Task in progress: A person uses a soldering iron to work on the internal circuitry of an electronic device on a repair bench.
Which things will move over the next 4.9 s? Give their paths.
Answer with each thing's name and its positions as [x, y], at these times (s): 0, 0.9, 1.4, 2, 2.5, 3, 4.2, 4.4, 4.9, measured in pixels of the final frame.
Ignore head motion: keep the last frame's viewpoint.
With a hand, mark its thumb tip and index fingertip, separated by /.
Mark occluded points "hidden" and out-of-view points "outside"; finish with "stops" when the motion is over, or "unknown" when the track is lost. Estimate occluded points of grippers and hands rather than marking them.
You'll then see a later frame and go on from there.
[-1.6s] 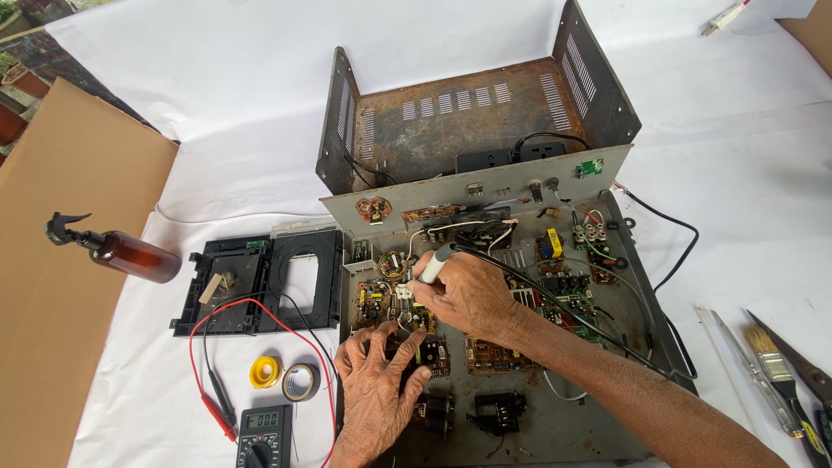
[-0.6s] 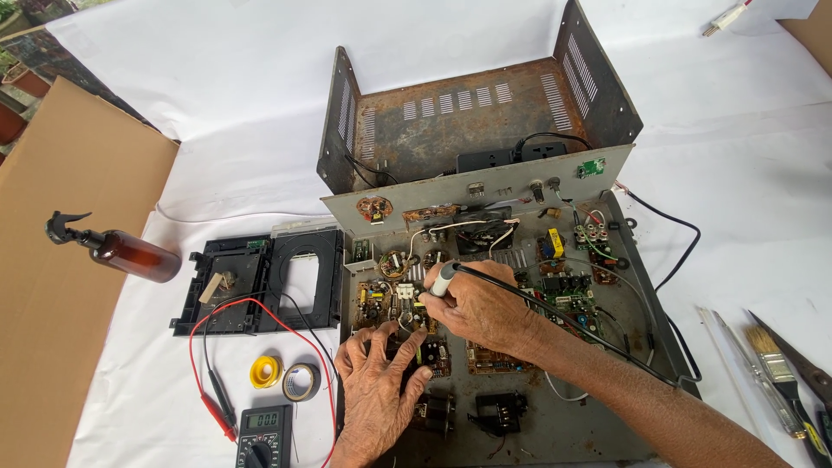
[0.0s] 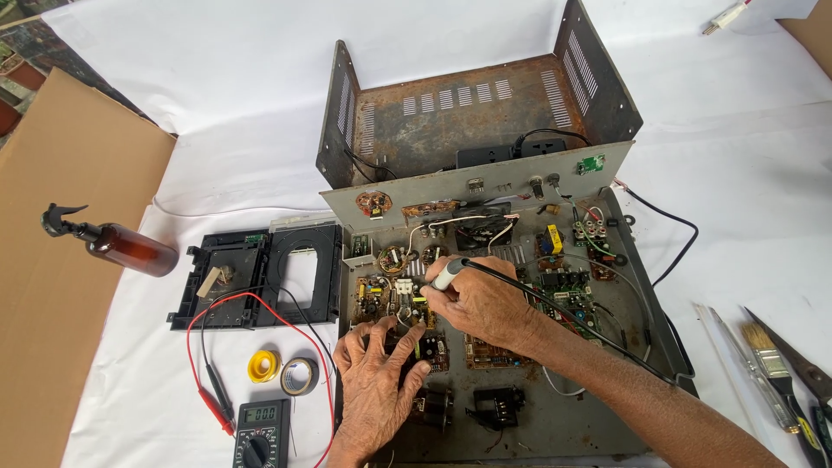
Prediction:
white and grey soldering iron: [439, 281] [444, 275] [447, 277] [521, 322] [748, 375] [637, 373] [811, 375] [795, 395] [709, 338]
left hand: [427, 362]/[421, 325] [427, 361]/[421, 325] [427, 362]/[421, 326] [427, 364]/[418, 323] [413, 361]/[415, 337] [419, 366]/[423, 344] [509, 363]/[497, 309] [511, 358]/[500, 306] [504, 337]/[491, 290]
right hand: [430, 288]/[442, 296] [434, 280]/[451, 290] [439, 282]/[468, 304] [500, 327]/[492, 308] [719, 377]/[724, 339] [629, 366]/[588, 344] [775, 414]/[809, 365] [771, 399]/[742, 348] [696, 394]/[701, 319]

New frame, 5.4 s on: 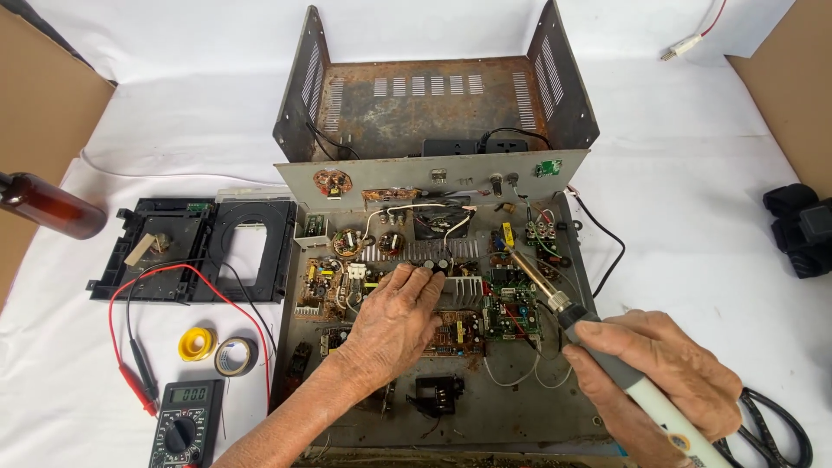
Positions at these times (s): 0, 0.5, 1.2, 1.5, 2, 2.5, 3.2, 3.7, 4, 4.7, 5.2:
white and grey soldering iron: [605, 355] [605, 388] [668, 344] [582, 362] [518, 345] [464, 345] [451, 339] [450, 342] [449, 342] [446, 350] [449, 351]
left hand: [437, 319]/[439, 275] [405, 307]/[434, 274] [410, 310]/[439, 275] [411, 304]/[437, 273] [410, 302]/[437, 269] [406, 298]/[436, 269] [399, 304]/[436, 270] [398, 305]/[437, 271] [405, 301]/[437, 271] [402, 305]/[436, 272] [397, 308]/[436, 273]
right hand: [566, 355]/[581, 331] [588, 414]/[596, 354] [663, 410]/[662, 326] [553, 377]/[564, 328] [491, 357]/[487, 320] [448, 353]/[430, 322] [437, 347]/[427, 319] [435, 344]/[429, 321] [435, 344]/[428, 321] [430, 350]/[432, 327] [431, 349]/[434, 328]

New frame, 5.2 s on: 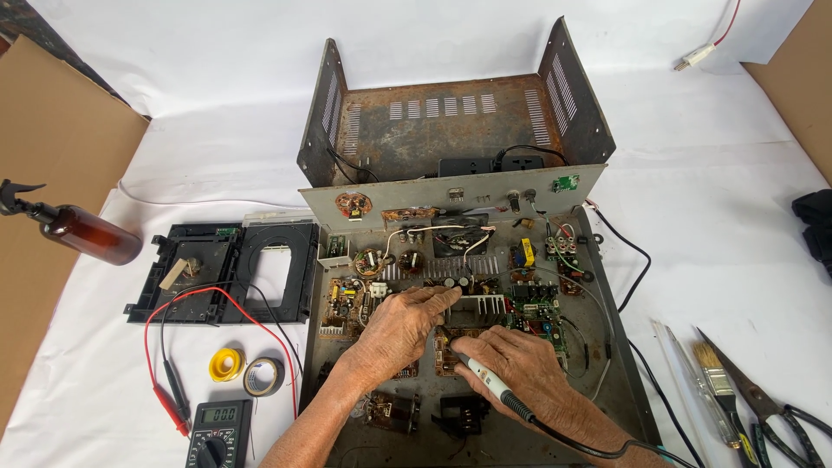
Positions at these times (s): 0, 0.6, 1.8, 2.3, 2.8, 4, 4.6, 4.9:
left hand: [419, 325]/[457, 289] [422, 328]/[431, 329] [424, 323]/[457, 288] [426, 324]/[458, 289] [429, 325]/[455, 301] [426, 327]/[455, 297] [424, 322]/[457, 288] [424, 323]/[456, 288]
right hand: [455, 365]/[457, 344] [469, 358]/[457, 341] [460, 366]/[456, 340] [459, 373]/[455, 352] [460, 372]/[455, 351] [451, 387]/[459, 359] [463, 365]/[451, 344] [458, 369]/[453, 346]

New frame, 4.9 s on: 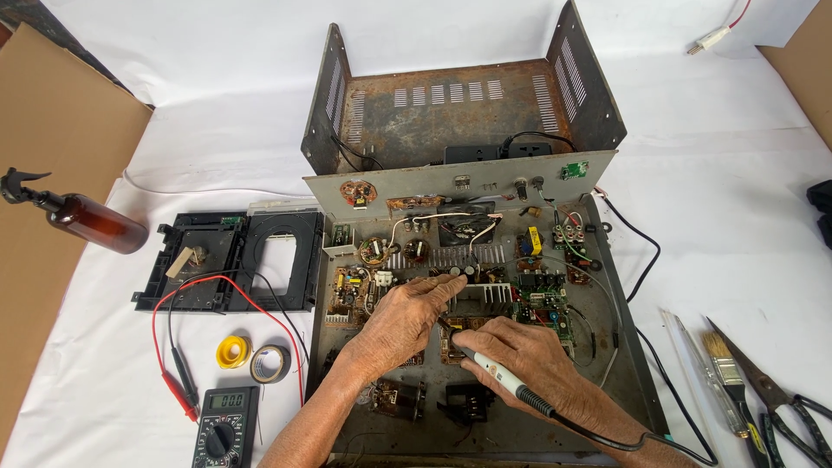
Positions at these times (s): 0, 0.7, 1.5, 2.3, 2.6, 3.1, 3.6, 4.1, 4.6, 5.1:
left hand: [428, 312]/[462, 278] [426, 313]/[463, 278] [427, 313]/[463, 279] [426, 315]/[463, 279] [430, 313]/[464, 279] [428, 314]/[462, 283] [430, 313]/[442, 320] [434, 315]/[416, 338] stops

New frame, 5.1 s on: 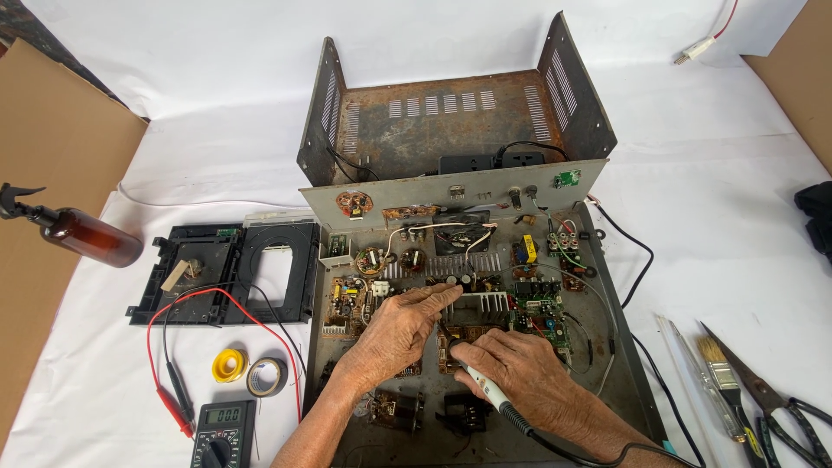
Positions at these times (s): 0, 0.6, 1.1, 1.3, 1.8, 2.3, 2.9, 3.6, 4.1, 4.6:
left hand: [431, 319]/[413, 347] [427, 321]/[413, 346] [431, 321]/[413, 345] [430, 321]/[414, 347] [431, 320]/[417, 345] [438, 317]/[454, 303] [436, 317]/[447, 327] [433, 315]/[436, 336] [432, 317]/[433, 340] [437, 316]/[458, 301]
right hand: [458, 373]/[457, 353] [457, 376]/[457, 351] [457, 374]/[458, 351] [463, 370]/[456, 348] [462, 372]/[458, 352] [461, 374]/[459, 352] [462, 373]/[459, 346] [469, 367]/[466, 337] stops

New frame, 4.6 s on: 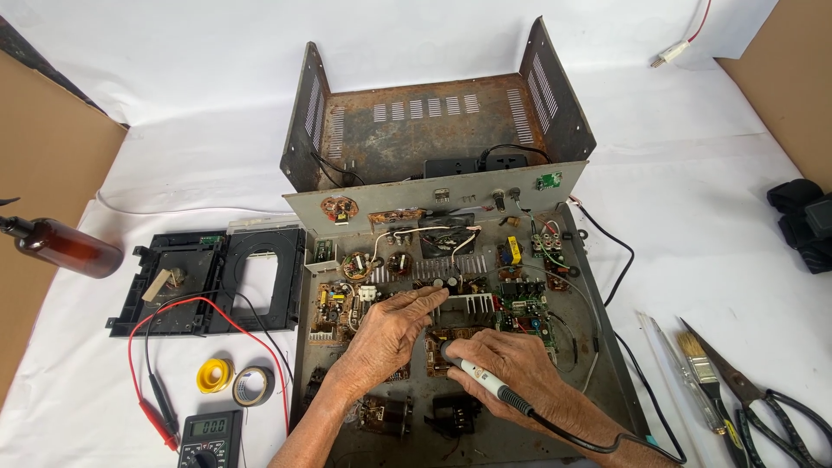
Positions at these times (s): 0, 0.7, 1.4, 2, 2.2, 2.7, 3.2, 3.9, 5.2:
white and grey soldering iron: [467, 367] [603, 317] [579, 333] [659, 342] [699, 393] [702, 417] [704, 441] [609, 352] [591, 329]
right hand: [460, 365]/[453, 342] [595, 315]/[600, 302] [563, 335]/[557, 317] [656, 351]/[657, 321] [701, 434]/[706, 392] unknown

